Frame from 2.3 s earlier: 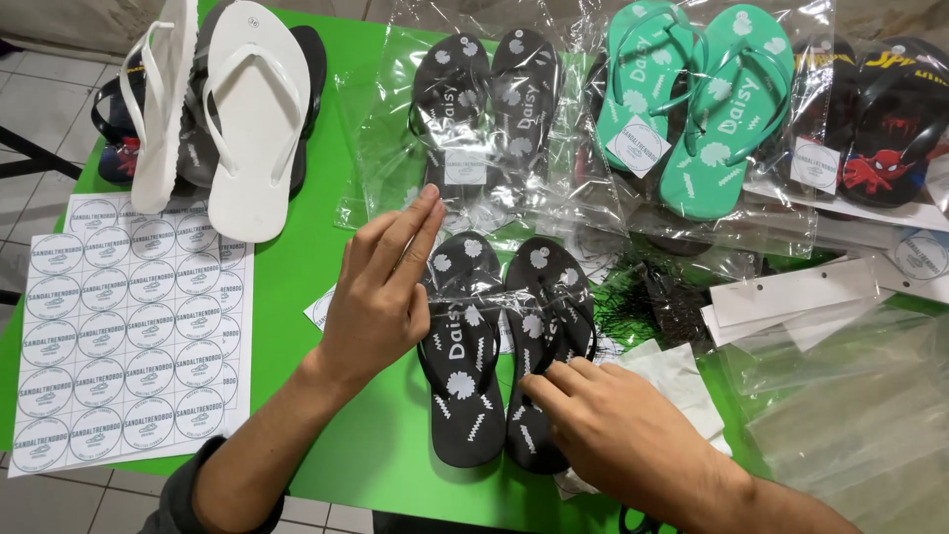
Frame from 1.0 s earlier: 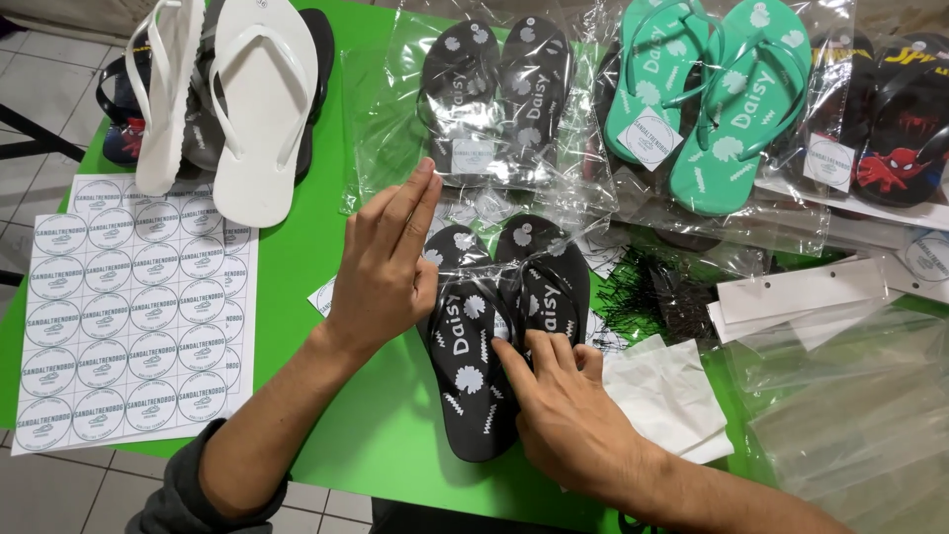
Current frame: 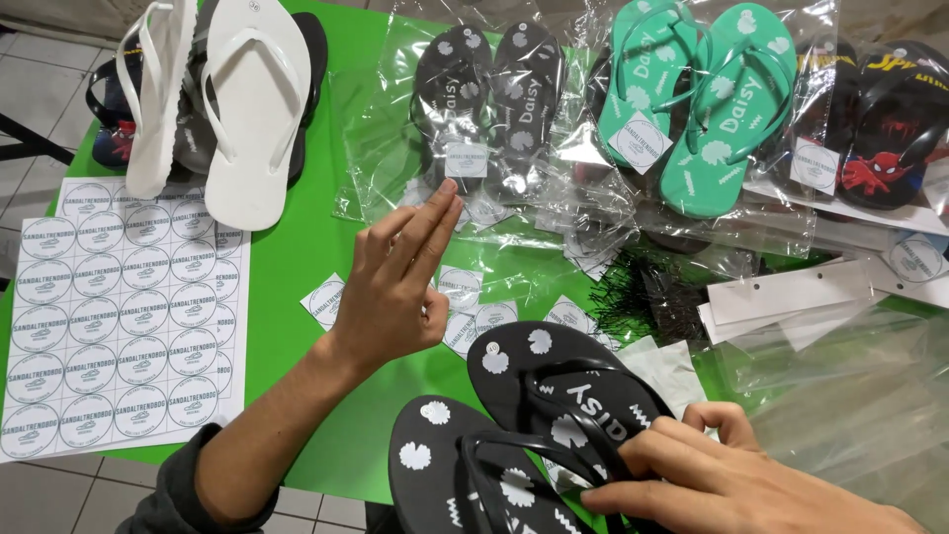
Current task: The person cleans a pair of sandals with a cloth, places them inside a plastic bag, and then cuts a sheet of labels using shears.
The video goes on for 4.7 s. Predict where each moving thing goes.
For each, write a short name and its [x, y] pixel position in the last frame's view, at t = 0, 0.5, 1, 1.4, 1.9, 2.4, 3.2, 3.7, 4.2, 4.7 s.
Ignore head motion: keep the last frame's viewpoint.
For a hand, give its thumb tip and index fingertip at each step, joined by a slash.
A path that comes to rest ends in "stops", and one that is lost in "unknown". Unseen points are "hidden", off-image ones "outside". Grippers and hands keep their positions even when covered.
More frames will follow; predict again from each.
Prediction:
pair of black Daisy flip-flops: [541, 460] [583, 380] [569, 355] [558, 318] [535, 262] [545, 235] [484, 253] [486, 259] stops
clear plastic bag: [474, 178] [483, 179] [498, 190] [507, 194] [530, 207] [554, 237] [496, 266] [500, 271] stops
left hand: [422, 284]/[455, 206] [462, 292]/[476, 223] [446, 325]/[501, 251] [452, 328]/[508, 264] [478, 346]/[535, 309] [555, 401]/[582, 381] [562, 451]/[603, 426] [563, 456]/[599, 426] [559, 445]/[596, 411] [559, 447]/[596, 408]
right hand: outside/[584, 496] [688, 433]/[597, 381] [632, 407]/[564, 350] [610, 370]/[560, 317] [563, 326]/[543, 279] [546, 307]/[551, 249] [496, 365]/[499, 279] [498, 362]/[500, 282] [498, 355]/[495, 275] [499, 340]/[505, 260]

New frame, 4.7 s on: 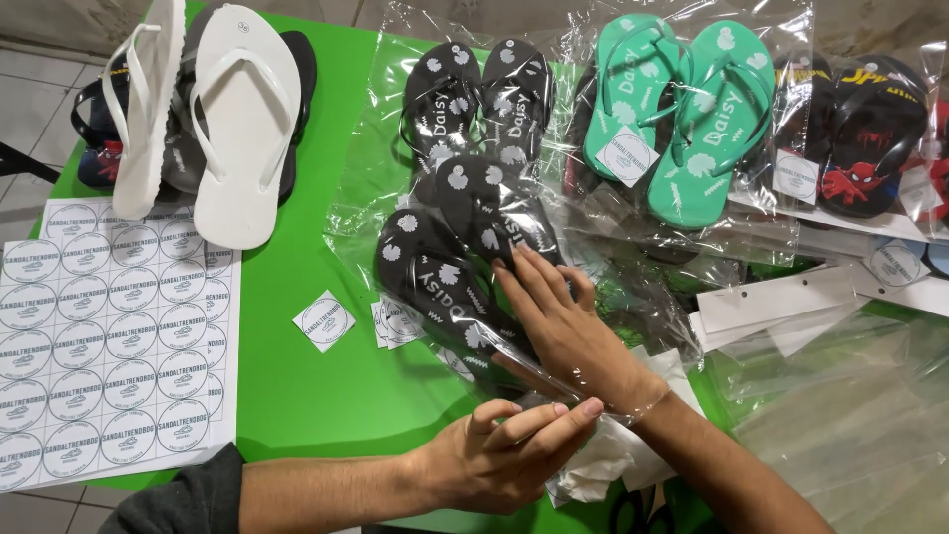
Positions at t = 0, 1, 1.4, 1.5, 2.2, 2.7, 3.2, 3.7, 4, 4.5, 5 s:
clear plastic bag: [489, 288] [506, 303] [511, 305] [512, 308] [512, 310] [512, 309] [498, 311] [487, 306] stops
square white paper label: [323, 320] [323, 320] [323, 320] [323, 320] [317, 329] [363, 305] [458, 341] [476, 443] [494, 467] [524, 477] [543, 427]
left hand: [555, 459]/[589, 419] [347, 256]/[335, 270] [366, 342]/[327, 287] [363, 344]/[330, 291] [356, 334]/[337, 313] [381, 285]/[354, 296] [465, 307]/[459, 319] [501, 441]/[487, 381] [507, 491]/[486, 413] [529, 479]/[516, 446] [531, 468]/[517, 441]
right hand: [492, 352]/[496, 272] [558, 408]/[541, 331] [575, 421]/[552, 374] [575, 420]/[557, 384] [575, 423]/[563, 390] [602, 447]/[573, 381] [620, 404]/[594, 412] [572, 470]/[565, 456] [542, 464]/[555, 453] [544, 502]/[549, 488] [574, 420]/[565, 407]

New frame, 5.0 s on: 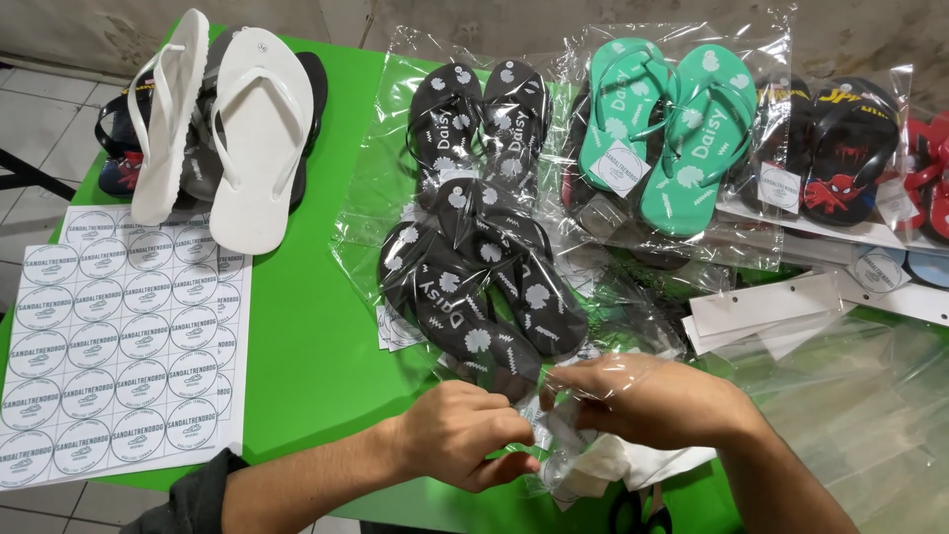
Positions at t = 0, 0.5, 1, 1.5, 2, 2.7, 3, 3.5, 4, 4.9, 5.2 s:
square white paper label: [546, 427] [536, 380] [528, 373] [512, 368] [506, 365] stops
left hand: [535, 463]/[522, 438] [483, 374]/[492, 366] [480, 348]/[489, 341] [482, 347]/[492, 340] [485, 349]/[496, 338] [484, 351]/[497, 340] [484, 352]/[497, 342] [488, 356]/[484, 356] [490, 368]/[487, 368] [475, 422]/[469, 427] [468, 419]/[468, 425]
right hand: [575, 421]/[567, 408] [547, 370]/[544, 369] [537, 358]/[529, 361] [530, 364]/[519, 360] [529, 365]/[523, 354] [519, 373]/[521, 360] [520, 372]/[523, 359] [536, 446]/[553, 430] [693, 464]/[721, 464] [680, 400]/[679, 370] [651, 455]/[660, 417]

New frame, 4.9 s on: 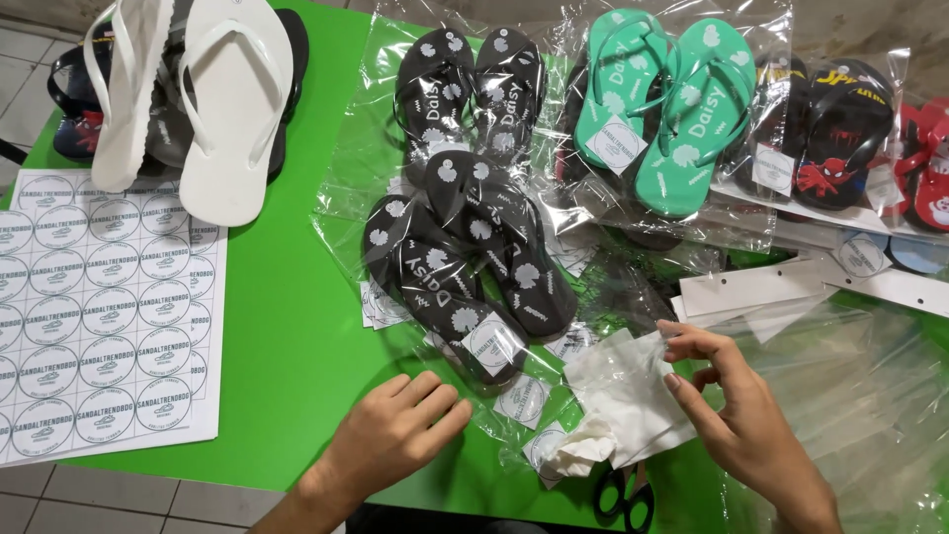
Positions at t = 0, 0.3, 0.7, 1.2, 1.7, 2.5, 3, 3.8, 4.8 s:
pair of black Daisy flip-flops: [469, 264] [472, 260] [476, 259] [452, 265] [434, 275] [430, 290] [430, 290] [429, 292] [428, 304]
clear plastic bag: [482, 286] [483, 284] [482, 284] [458, 295] [448, 308] [444, 322] stops
crumpled white cloth: [581, 448] [581, 448] [593, 438] [690, 419] [648, 412] stops
left hand: [463, 402]/[457, 408] [456, 400]/[456, 406] [446, 400]/[452, 402] [410, 393]/[394, 401] [363, 442]/[358, 443] [381, 491]/[381, 480] [371, 498]/[375, 491] [366, 510]/[360, 501] [352, 503]/[350, 498]
right hand: [670, 381]/[669, 351] [639, 435]/[649, 398] [579, 469]/[577, 456] [691, 447]/[699, 431] [614, 446]/[607, 429] [617, 453]/[613, 448] [614, 458]/[610, 456] [616, 433]/[608, 420] [613, 432]/[611, 431]

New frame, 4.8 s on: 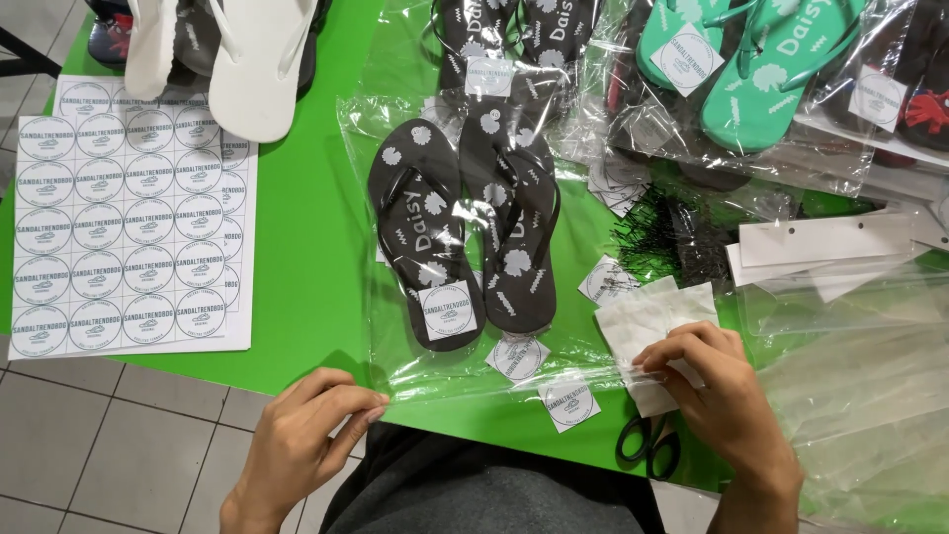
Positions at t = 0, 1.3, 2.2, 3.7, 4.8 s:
left hand: [380, 412]/[377, 406] [347, 376]/[348, 384] [348, 367]/[345, 373] [348, 373]/[343, 373] [356, 365]/[343, 364]
right hand: [650, 372]/[648, 370] [621, 376]/[624, 371] [603, 370]/[628, 338] [607, 365]/[618, 332] [596, 351]/[613, 316]

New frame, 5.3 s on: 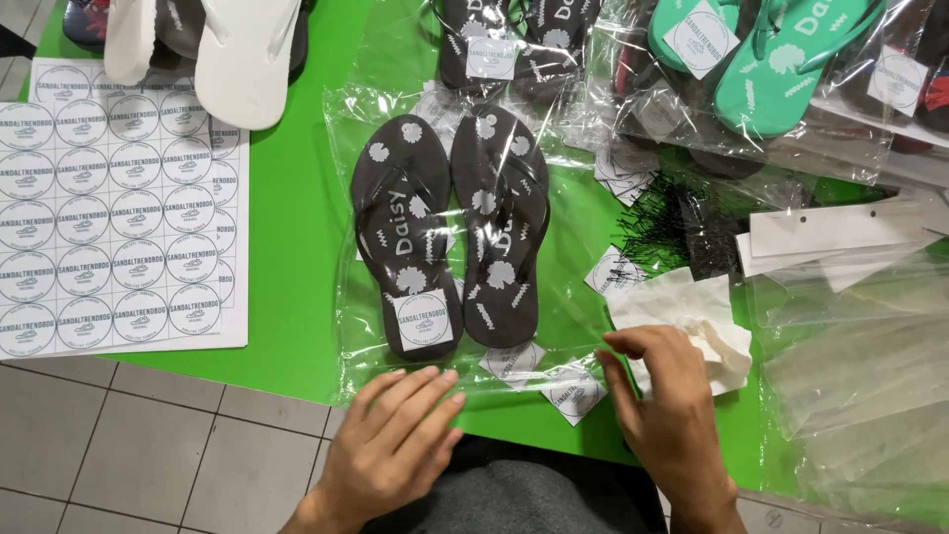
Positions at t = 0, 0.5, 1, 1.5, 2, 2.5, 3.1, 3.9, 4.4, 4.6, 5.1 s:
pair of black Daisy flip-flops: [451, 231] [451, 231] [451, 231] [451, 231] [451, 231] [451, 231] [410, 189] outside outside stops
clear plastic bag: [467, 245] [467, 246] [468, 244] [467, 247] [467, 247] [467, 247] [426, 208] outside outside stops
left hand: [459, 430]/[458, 399] [472, 435]/[473, 378] [385, 411]/[393, 386] [335, 361]/[338, 341] [330, 286]/[327, 252] [336, 249]/[330, 220] [264, 214]/[263, 209] outside outside [457, 139]/[463, 90] [530, 391]/[533, 340]
right hand: [597, 364]/[606, 340] [552, 425]/[528, 376] [568, 411]/[550, 380] [603, 428]/[585, 394] [678, 300]/[663, 263] [598, 196]/[570, 181] [614, 164]/[565, 148] outside outside [688, 166]/[680, 108] [697, 387]/[738, 329]

